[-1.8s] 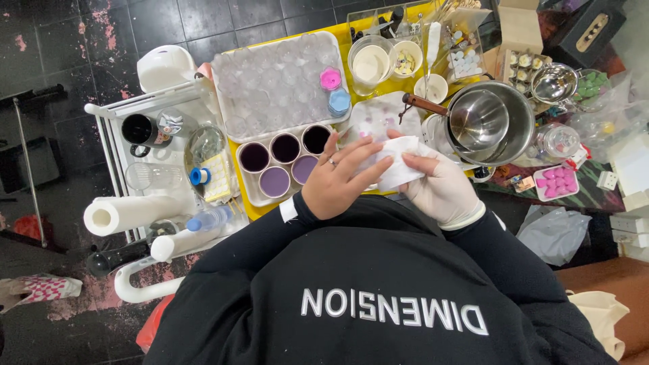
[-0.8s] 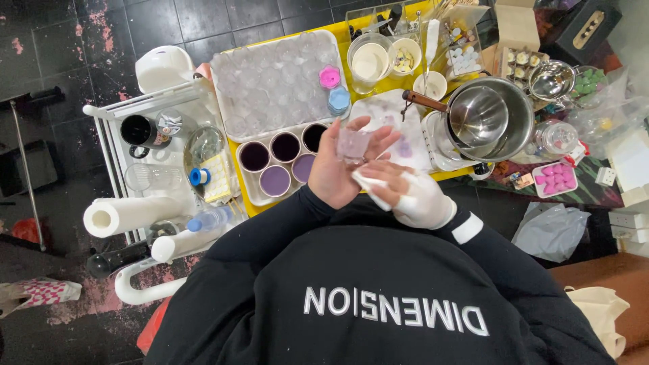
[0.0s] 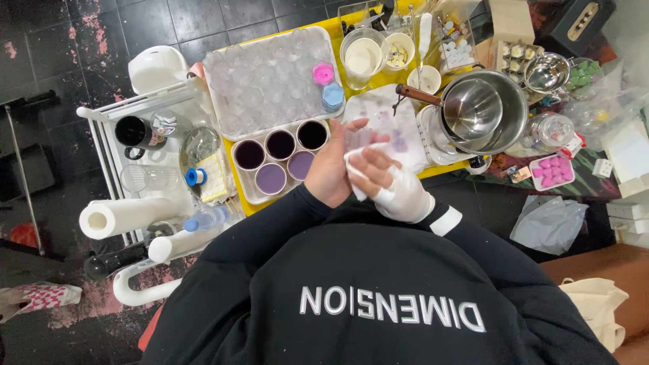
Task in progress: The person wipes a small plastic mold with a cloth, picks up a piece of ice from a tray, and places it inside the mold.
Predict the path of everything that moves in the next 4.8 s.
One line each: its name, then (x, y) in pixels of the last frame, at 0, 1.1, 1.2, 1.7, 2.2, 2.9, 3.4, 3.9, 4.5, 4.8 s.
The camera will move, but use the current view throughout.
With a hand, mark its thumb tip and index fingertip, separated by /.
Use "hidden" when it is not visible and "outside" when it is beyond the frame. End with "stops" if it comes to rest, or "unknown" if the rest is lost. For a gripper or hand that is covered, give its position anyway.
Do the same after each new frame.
folded white cloth: (359, 170) (432, 133) (415, 136) (365, 145) (369, 148) (391, 162) (359, 160) (372, 182) (365, 189) (387, 160)
small clear plastic mold: (356, 140) (351, 148) (351, 147) (351, 144) (353, 154) (348, 163) (348, 149) (345, 156) (344, 159) (364, 172)
left hand: (332, 121)/(369, 124) (346, 137)/(366, 131) (358, 141)/(368, 134) (339, 127)/(366, 117) (337, 130)/(364, 127) (311, 133)/(373, 131) (326, 131)/(368, 124) (311, 131)/(356, 120) (314, 152)/(346, 125) (378, 198)/(376, 149)
right hand: (365, 183)/(350, 172) (433, 150)/(449, 121) (419, 163)/(432, 125) (384, 162)/(362, 139) (380, 156)/(363, 141) (403, 178)/(391, 154) (364, 187)/(340, 178) (378, 194)/(370, 189) (375, 190)/(357, 185) (387, 158)/(380, 127)

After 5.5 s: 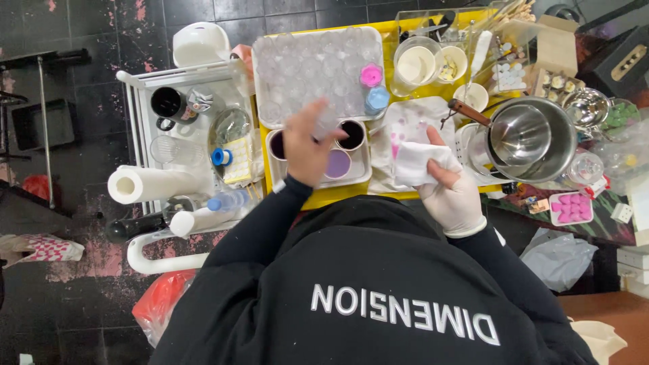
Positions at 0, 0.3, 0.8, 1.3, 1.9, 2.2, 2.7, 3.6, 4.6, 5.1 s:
folded white cloth: (420, 163) (416, 171) (417, 176) (416, 176) (411, 175) (412, 176) (412, 175) (410, 175) (410, 175) (415, 180)
small clear plastic mold: (323, 123) (259, 86) (262, 86) (261, 90) (248, 85) (265, 91) (268, 96) hidden hidden hidden
left hand: (340, 133)/(322, 101) (279, 93)/(250, 61) (279, 87)/(248, 61) (275, 94)/(247, 65) (265, 87)/(236, 65) (280, 97)/(254, 72) (285, 110)/(246, 72) (279, 119)/(264, 75) (293, 104)/(282, 79) (305, 98)/(282, 72)
right hand: (432, 163)/(429, 129) (430, 173)/(427, 145) (430, 178)/(426, 151) (428, 176)/(423, 150) (424, 176)/(418, 152) (426, 177)/(419, 152) (425, 176)/(418, 152) (423, 176)/(417, 152) (423, 176)/(414, 153) (428, 180)/(420, 158)

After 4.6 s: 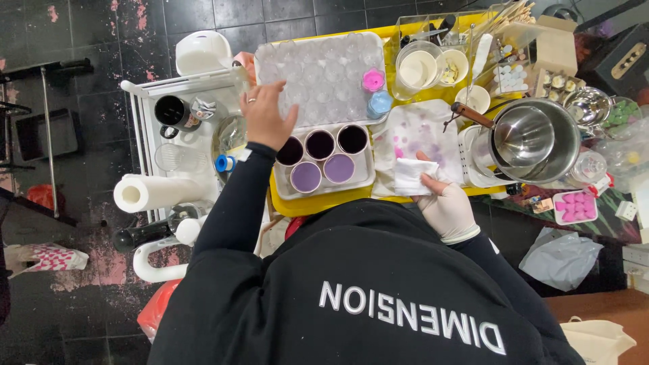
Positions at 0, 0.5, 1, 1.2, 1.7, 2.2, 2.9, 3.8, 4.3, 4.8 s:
folded white cloth: (413, 176) (418, 181) (416, 177) (416, 176) (429, 146) (396, 159) (384, 162) (403, 147) (425, 180) (426, 163)
small clear plastic mold: hidden hidden (269, 71) (268, 61) (391, 152) (392, 134) hidden hidden (380, 150) (392, 160)
left hand: (295, 108)/(284, 83) (307, 102)/(283, 76) (301, 104)/(283, 71) (304, 100)/(282, 61) (375, 153)/(367, 108) (378, 125)/(399, 120) (370, 128)/(399, 121) (374, 127)/(402, 127) (363, 124)/(391, 118) (369, 128)/(406, 138)
right hand: (426, 177)/(416, 154) (431, 181)/(423, 159) (428, 177)/(419, 156) (427, 175)/(417, 153) (438, 162)/(441, 131) (405, 175)/(388, 161) (396, 184)/(373, 170) (413, 166)/(398, 146) (440, 195)/(426, 183) (440, 175)/(423, 161)

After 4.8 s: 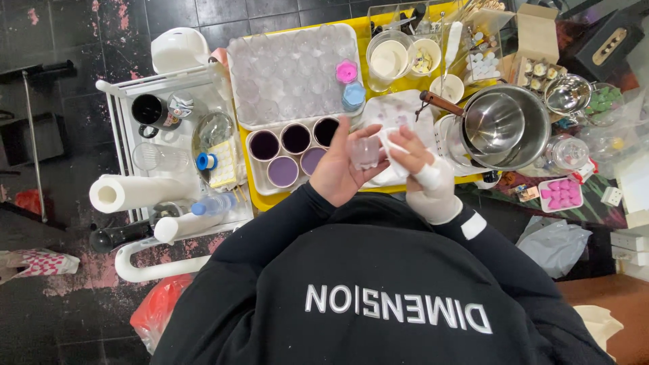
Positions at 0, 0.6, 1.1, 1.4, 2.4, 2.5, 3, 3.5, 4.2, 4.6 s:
folded white cloth: (396, 152) (385, 158) (402, 184) (422, 150) (359, 173) (358, 179) (386, 153) (393, 171) (394, 178) (398, 185)
small clear plastic mold: (365, 151) (358, 149) (352, 147) (356, 145) (354, 151) (350, 151) (363, 174) (360, 184) (296, 115) (279, 91)
left hand: (340, 120)/(378, 129) (366, 137)/(393, 133) (334, 126)/(362, 117) (362, 136)/(359, 124) (337, 129)/(365, 126) (326, 129)/(358, 124) (388, 184)/(382, 147) (380, 189)/(366, 159) (313, 123)/(289, 97) (294, 100)/(271, 67)
right hand: (411, 163)/(391, 150) (398, 169)/(382, 152) (414, 192)/(397, 183) (426, 165)/(428, 146) (373, 194)/(355, 188) (376, 198)/(358, 191) (385, 158)/(367, 138) (395, 172)/(375, 159) (402, 177)/(383, 156) (407, 184)/(392, 163)

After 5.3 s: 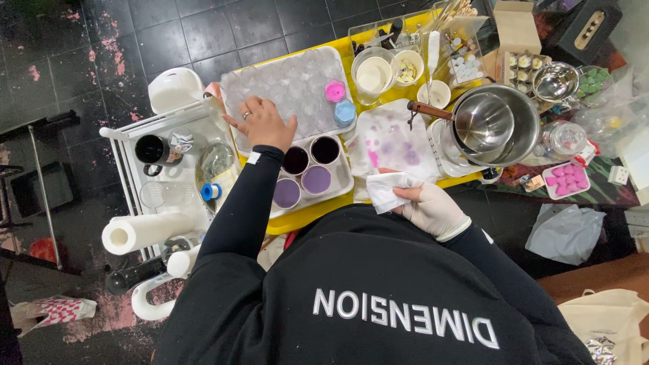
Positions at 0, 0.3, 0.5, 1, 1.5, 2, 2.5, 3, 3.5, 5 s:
folded white cloth: (388, 191) (390, 191) (393, 191) (395, 189) (394, 186) (393, 185) (393, 186) (395, 184) (392, 162) (422, 166)
small clear plastic mold: hidden hidden hidden hidden hidden hidden hidden hidden (328, 132) (355, 156)
left hand: (293, 119)/(269, 106) (296, 116)/(266, 98) (294, 112)/(268, 104) (292, 113)/(266, 97) (291, 110)/(267, 100) (292, 109)/(269, 102) (294, 110)/(269, 98) (295, 109)/(267, 101) (328, 144)/(326, 121) (328, 128)/(372, 129)
right hand: (396, 188)/(382, 177) (397, 189)/(381, 172) (401, 189)/(385, 172) (403, 187)/(385, 168) (404, 182)/(388, 167) (404, 182)/(388, 166) (403, 181)/(387, 167) (404, 181)/(388, 166) (400, 162)/(387, 140) (424, 178)/(425, 167)

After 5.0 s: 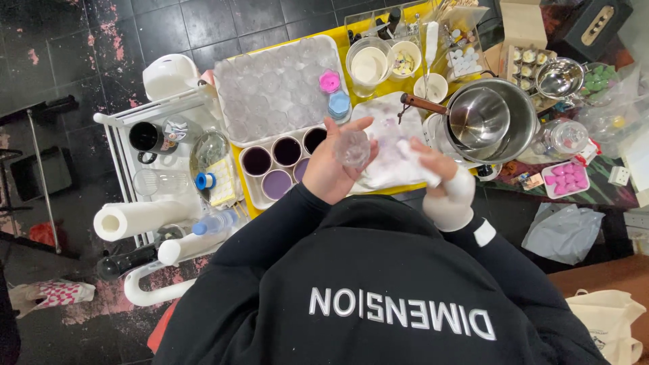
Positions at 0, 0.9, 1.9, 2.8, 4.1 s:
folded white cloth: (418, 162) (378, 148) (388, 137) (357, 161) (359, 169)
left hand: (325, 121)/(369, 124) (342, 127)/(378, 133) (344, 125)/(367, 122) (331, 118)/(369, 123) (325, 123)/(371, 118)
right hand: (419, 175)/(420, 163) (389, 168)/(371, 153) (402, 155)/(392, 135) (364, 193)/(341, 186) (367, 193)/(351, 185)

